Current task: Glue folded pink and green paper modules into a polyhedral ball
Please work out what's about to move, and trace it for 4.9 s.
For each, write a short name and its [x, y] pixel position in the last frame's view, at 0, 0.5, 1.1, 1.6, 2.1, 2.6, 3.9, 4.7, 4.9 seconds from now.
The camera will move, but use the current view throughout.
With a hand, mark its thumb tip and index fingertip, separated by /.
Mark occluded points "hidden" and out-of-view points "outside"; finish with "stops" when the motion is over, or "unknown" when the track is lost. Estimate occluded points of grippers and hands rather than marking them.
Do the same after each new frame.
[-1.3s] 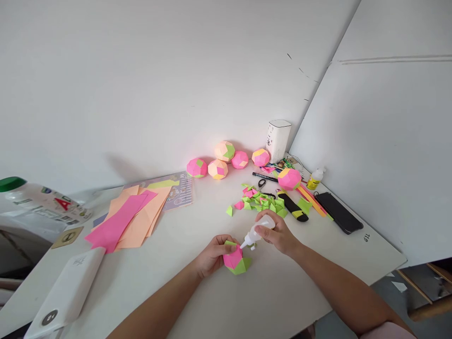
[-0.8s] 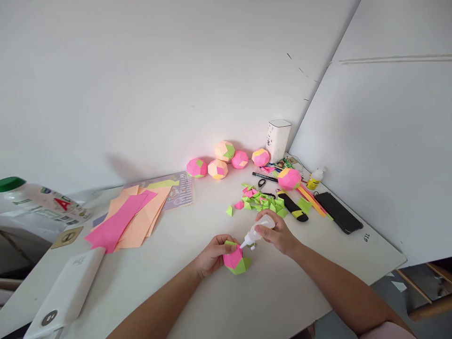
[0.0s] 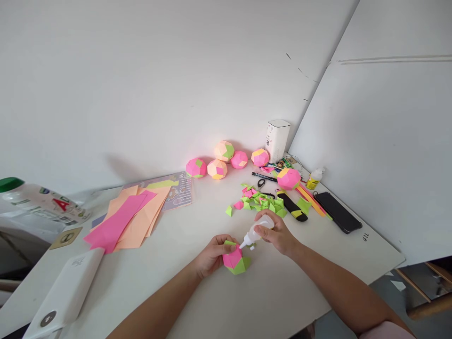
white glue bottle with nozzle: [258, 230] [258, 230] [258, 230] [257, 229] [258, 230] [258, 232] [264, 219] [277, 203] [278, 209]
right hand: [256, 227]/[256, 223] [255, 227]/[257, 222] [255, 227]/[257, 222] [254, 227]/[256, 222] [255, 229]/[257, 224] [255, 233]/[257, 227] [268, 207]/[267, 212] [271, 213]/[271, 203] [273, 218]/[275, 207]

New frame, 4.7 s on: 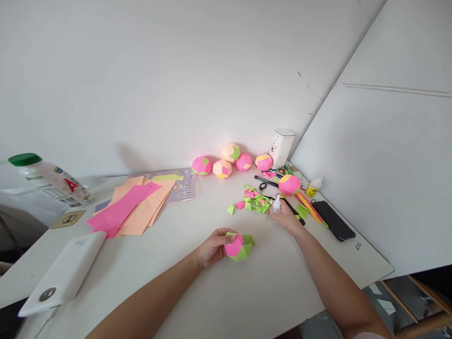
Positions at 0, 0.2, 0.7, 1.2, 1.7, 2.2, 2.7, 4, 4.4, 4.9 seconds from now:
white glue bottle with nozzle: [277, 206] [278, 213] [280, 213] stops
folded pink paper module: hidden hidden hidden hidden [247, 226] [248, 228] [247, 222] [245, 237] [243, 240] [242, 239]
left hand: [235, 238]/[234, 239] [236, 237]/[234, 240] [236, 239]/[235, 240] [236, 240]/[235, 242] [236, 240]/[236, 241] [237, 242]/[233, 245] [234, 245]/[229, 249] [234, 241]/[232, 243] stops
right hand: [270, 216]/[271, 206] [272, 220]/[275, 210] [249, 213]/[245, 207] [235, 200]/[240, 196] [250, 223]/[245, 220] [251, 222]/[250, 226] [249, 223]/[249, 230] [245, 231]/[249, 237] [243, 233]/[248, 239] [243, 233]/[247, 240]

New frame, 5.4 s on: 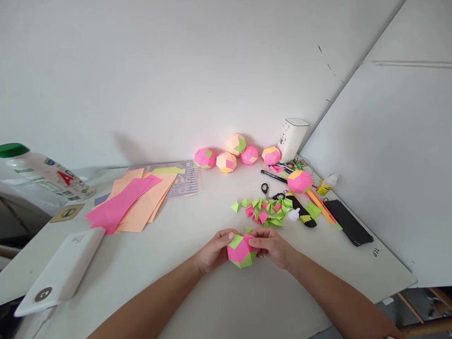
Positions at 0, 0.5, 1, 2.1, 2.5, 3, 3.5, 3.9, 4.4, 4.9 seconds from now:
partly built pink and green paper ball: [242, 250] [244, 243] [242, 246] [246, 234] [241, 231] [239, 234] [236, 234] [233, 229] [231, 226] [231, 225]
white glue bottle with nozzle: [293, 216] [293, 216] [293, 216] [293, 216] [293, 216] [293, 216] [293, 216] [286, 213] [279, 211] [261, 227]
folded pink paper module: [249, 244] [253, 238] [252, 247] [253, 240] [248, 241] [245, 248] [243, 252] [240, 243] [237, 239] [237, 238]
left hand: [237, 234]/[243, 242] [240, 246]/[249, 239] [241, 245]/[248, 245] [232, 228]/[250, 226] [245, 243]/[246, 236] [244, 251]/[246, 251] [245, 248]/[246, 242] [240, 239]/[239, 235] [238, 234]/[237, 230] [238, 233]/[238, 227]
right hand: [248, 240]/[252, 244] [252, 235]/[254, 239] [248, 247]/[253, 247] [254, 235]/[258, 241] [250, 237]/[253, 244] [249, 243]/[252, 250] [245, 245]/[252, 246] [295, 209]/[306, 193] [275, 220]/[277, 205] [257, 240]/[258, 223]

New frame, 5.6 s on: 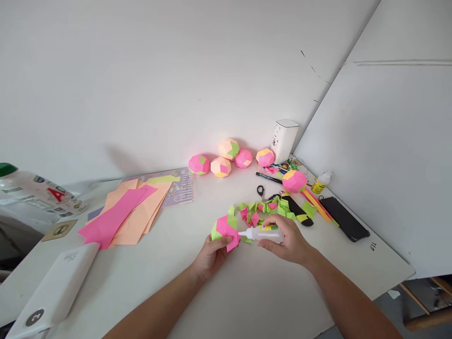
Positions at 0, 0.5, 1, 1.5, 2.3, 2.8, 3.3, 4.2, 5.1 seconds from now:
white glue bottle with nozzle: [263, 234] [265, 239] [265, 240] [266, 241] [265, 242] [265, 242] [266, 244] [266, 243] [270, 210]
left hand: [233, 238]/[233, 232] [235, 240]/[237, 231] [236, 241]/[239, 232] [236, 242]/[240, 236] [236, 243]/[240, 235] [236, 244]/[238, 235] [237, 243]/[240, 237] [237, 243]/[240, 237] [237, 244]/[238, 240]
right hand: [258, 242]/[263, 228] [258, 245]/[262, 234] [258, 245]/[262, 236] [257, 247]/[261, 237] [258, 247]/[260, 240] [259, 245]/[261, 240] [259, 249]/[261, 242] [260, 246]/[262, 240] [270, 215]/[274, 206]

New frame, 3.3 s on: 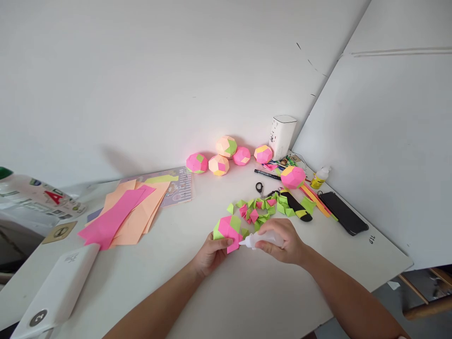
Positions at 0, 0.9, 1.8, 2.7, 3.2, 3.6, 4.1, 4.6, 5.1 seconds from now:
white glue bottle with nozzle: [264, 240] [264, 239] [269, 206] [273, 211] [273, 209] [274, 211] stops
left hand: [236, 240]/[239, 233] [236, 240]/[239, 234] [236, 241]/[237, 236] [233, 237]/[235, 232] [231, 235]/[235, 232] [230, 232]/[230, 227] [233, 236]/[234, 234] [233, 234]/[236, 227] [234, 236]/[238, 229]
right hand: [257, 245]/[259, 238] [259, 242]/[261, 236] [268, 211]/[272, 202] [264, 215]/[268, 204] [264, 215]/[270, 197] [269, 216]/[268, 211] [249, 236]/[243, 235] [246, 236]/[246, 234] [244, 241]/[245, 237]

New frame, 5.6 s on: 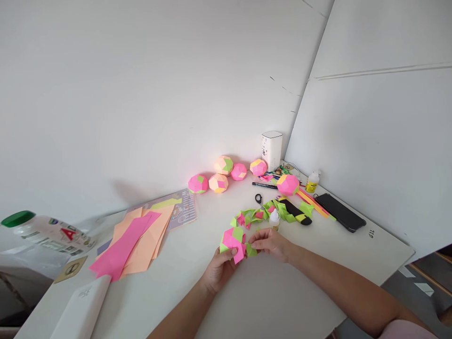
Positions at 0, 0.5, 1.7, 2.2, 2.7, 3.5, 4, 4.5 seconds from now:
left hand: [239, 248]/[242, 244] [238, 247]/[240, 239] [237, 247]/[240, 243] [237, 246]/[239, 243] [238, 247]/[240, 240] [239, 246]/[242, 234] stops

